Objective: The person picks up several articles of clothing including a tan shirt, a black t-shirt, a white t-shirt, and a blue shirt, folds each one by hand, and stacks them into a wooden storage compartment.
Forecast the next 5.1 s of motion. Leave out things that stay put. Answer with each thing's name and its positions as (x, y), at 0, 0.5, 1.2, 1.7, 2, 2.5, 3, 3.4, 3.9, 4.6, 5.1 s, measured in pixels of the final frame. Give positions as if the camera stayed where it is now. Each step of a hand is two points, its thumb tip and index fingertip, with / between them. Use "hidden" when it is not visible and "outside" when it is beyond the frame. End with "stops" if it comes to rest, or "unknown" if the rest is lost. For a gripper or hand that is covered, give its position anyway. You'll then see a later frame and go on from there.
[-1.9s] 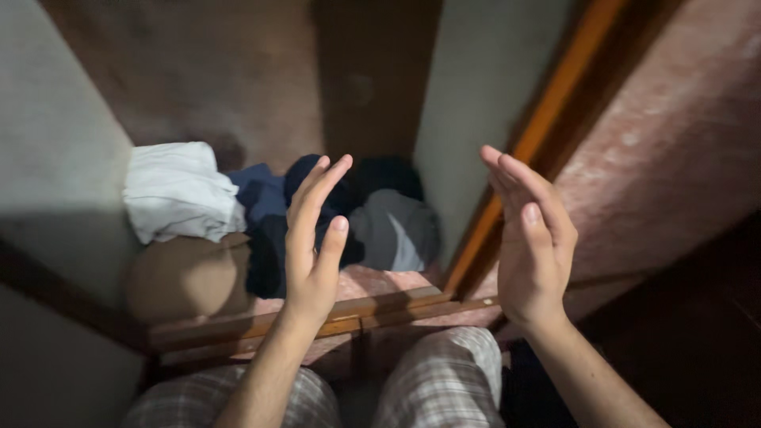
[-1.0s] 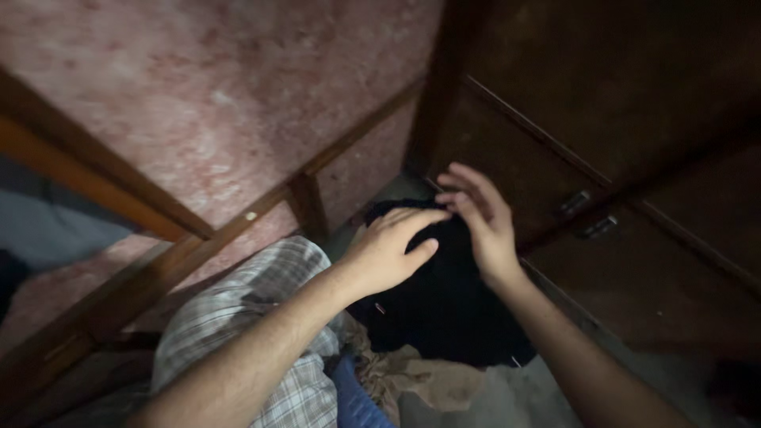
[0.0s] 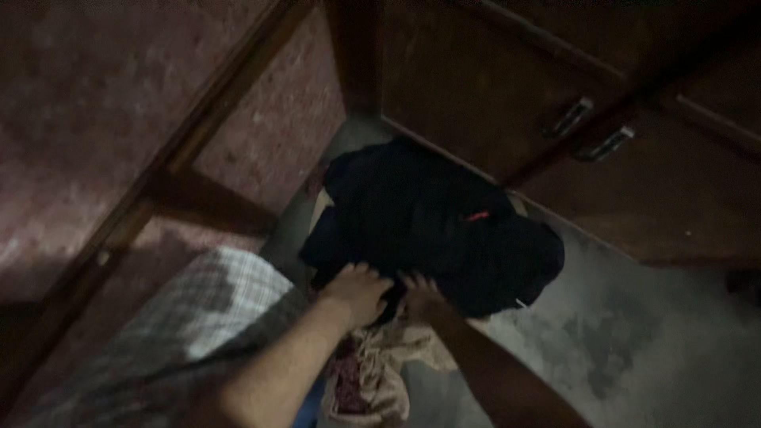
black t-shirt with logo: (434, 232) (434, 235) (403, 231) (366, 194) (284, 134) (73, 155) (82, 124) (26, 84) outside (184, 89) (30, 68)
left hand: (383, 301)/(389, 281) (382, 296)/(384, 261) (358, 239)/(364, 206) unknown
right hand: (402, 325)/(406, 315) (417, 266)/(407, 258) (475, 185)/(446, 152) (438, 239)/(433, 183) (442, 201)/(426, 189) unknown

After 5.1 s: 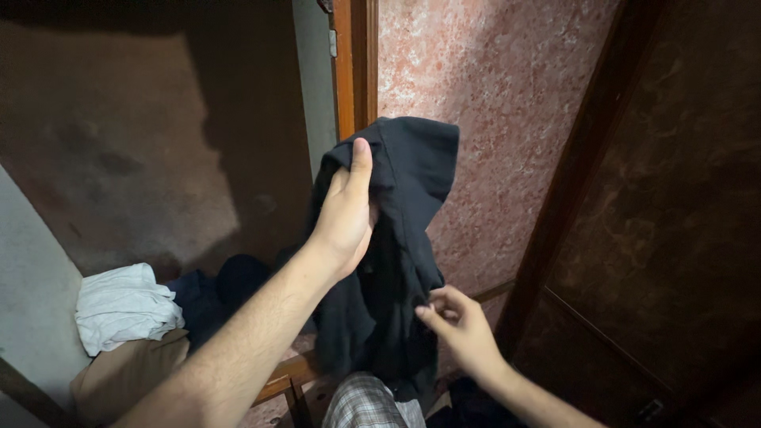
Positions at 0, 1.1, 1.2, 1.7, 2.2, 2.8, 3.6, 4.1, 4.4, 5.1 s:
black t-shirt with logo: (386, 256) (410, 251) (414, 251) (469, 261) (495, 232) (454, 228) (433, 244) (404, 245) (410, 245) (331, 256)
left hand: (356, 145)/(394, 141) (231, 199)/(219, 188) (230, 176)/(212, 170) (414, 277)/(394, 214) (362, 224)/(364, 241) (316, 154)/(307, 137) (399, 108)/(417, 116) (360, 96)/(372, 114) (358, 171)/(333, 112) (248, 118)/(288, 127)
right hand: (417, 309)/(428, 290) (508, 108)/(510, 98) (508, 100)/(513, 90) (477, 98)/(478, 91) (582, 39)/(593, 51) (631, 95)/(617, 101) (458, 102)/(443, 129) (401, 134)/(384, 123) (405, 105)/(385, 129) (328, 189)/(319, 156)

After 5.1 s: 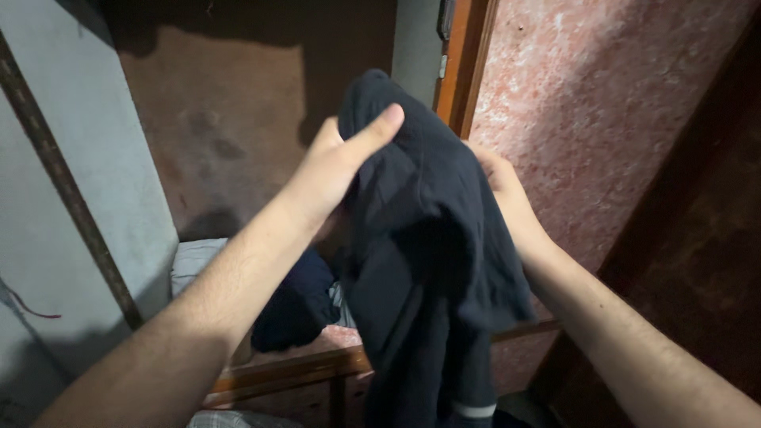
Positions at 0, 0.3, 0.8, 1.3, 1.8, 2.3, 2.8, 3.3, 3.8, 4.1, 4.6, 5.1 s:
black t-shirt with logo: (428, 244) (380, 242) (347, 272) (310, 284) (283, 272) (263, 256) (269, 255) (269, 251) (255, 252) (250, 251) (254, 254) (279, 260)
left hand: (395, 112)/(412, 124) (383, 102)/(383, 130) (335, 187)/(347, 156) (326, 251)/(304, 166) (280, 222)/(255, 176) (258, 218)/(264, 206) (252, 215)/(275, 231) (271, 247)/(254, 216) (255, 235)/(253, 227) (245, 232)/(248, 231) (239, 233)/(241, 244) (258, 241)/(256, 249)
right hand: (435, 183)/(427, 154) (407, 200)/(386, 178) (377, 200)/(367, 180) (347, 200)/(325, 200) (317, 248)/(327, 196) (284, 306)/(287, 212) (290, 266)/(295, 222) (297, 245)/(298, 248) (279, 250)/(303, 218) (269, 263)/(290, 217) (257, 294)/(261, 233) (284, 270)/(307, 215)

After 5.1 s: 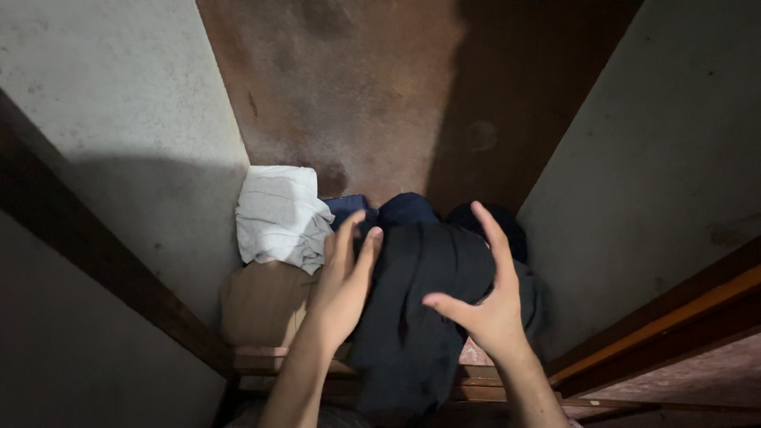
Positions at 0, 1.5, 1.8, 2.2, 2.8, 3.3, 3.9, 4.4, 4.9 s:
black t-shirt with logo: (422, 297) (429, 267) (438, 278) (466, 244) (485, 229) (470, 219) stops
left hand: (374, 234)/(359, 228) (384, 260)/(369, 251) (384, 257)/(393, 255) (431, 237)/(421, 223) (459, 229)/(429, 202) (444, 256)/(414, 229) (462, 277)/(453, 236) (459, 285)/(448, 240) (387, 259)/(409, 221)
right hand: (419, 304)/(474, 208) (484, 241)/(470, 222) (486, 239)/(486, 225) (543, 238)/(506, 219) (492, 259)/(503, 230) (484, 270)/(496, 241) (452, 273)/(481, 234) (453, 275)/(480, 235) (554, 252)/(525, 220)

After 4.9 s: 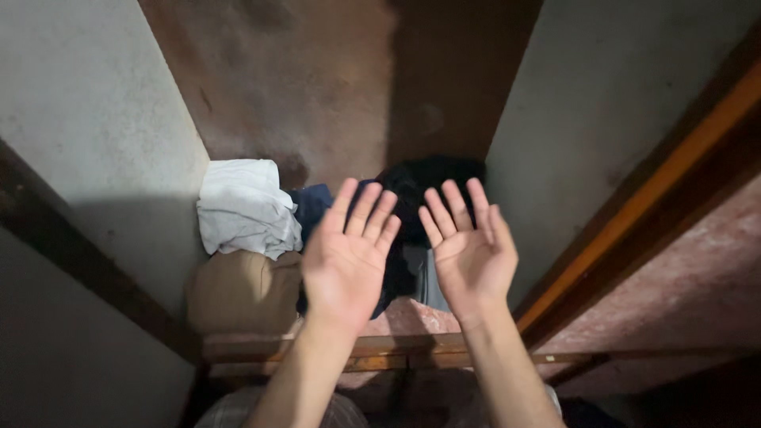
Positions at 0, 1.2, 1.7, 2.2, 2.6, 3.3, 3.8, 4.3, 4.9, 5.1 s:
left hand: (334, 214)/(359, 184) outside outside outside outside outside outside outside unknown
right hand: (487, 205)/(465, 180) outside outside outside outside outside outside unknown

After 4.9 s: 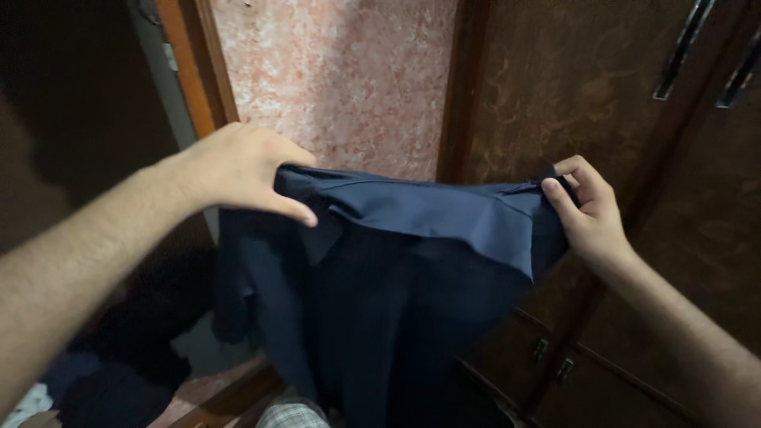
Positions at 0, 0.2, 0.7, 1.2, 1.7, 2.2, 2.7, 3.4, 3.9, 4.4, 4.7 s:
navy blue collared shirt: (386, 285) (389, 274) (401, 260) (397, 277) (398, 270) (391, 261) (351, 266) (295, 312) (234, 290) (157, 335) (168, 374)
left hand: (310, 215)/(295, 185) (271, 186)/(280, 163) (291, 146)/(302, 161) (354, 140)/(389, 157) (353, 176)/(337, 135) (355, 220)/(365, 198) (316, 151)/(325, 154) (169, 246)/(245, 215) (144, 358)/(155, 272) (19, 319)/outside (28, 350)/(12, 319)
right hand: (548, 178)/(549, 179) (534, 200)/(534, 139) (481, 159)/(481, 168) (384, 207)/(376, 191) (407, 150)/(391, 169) (388, 132)/(371, 157) (370, 186)/(350, 167) (308, 265)/(287, 260) (175, 251)/(156, 249) (113, 260)/(108, 265) (166, 265)/(167, 243)

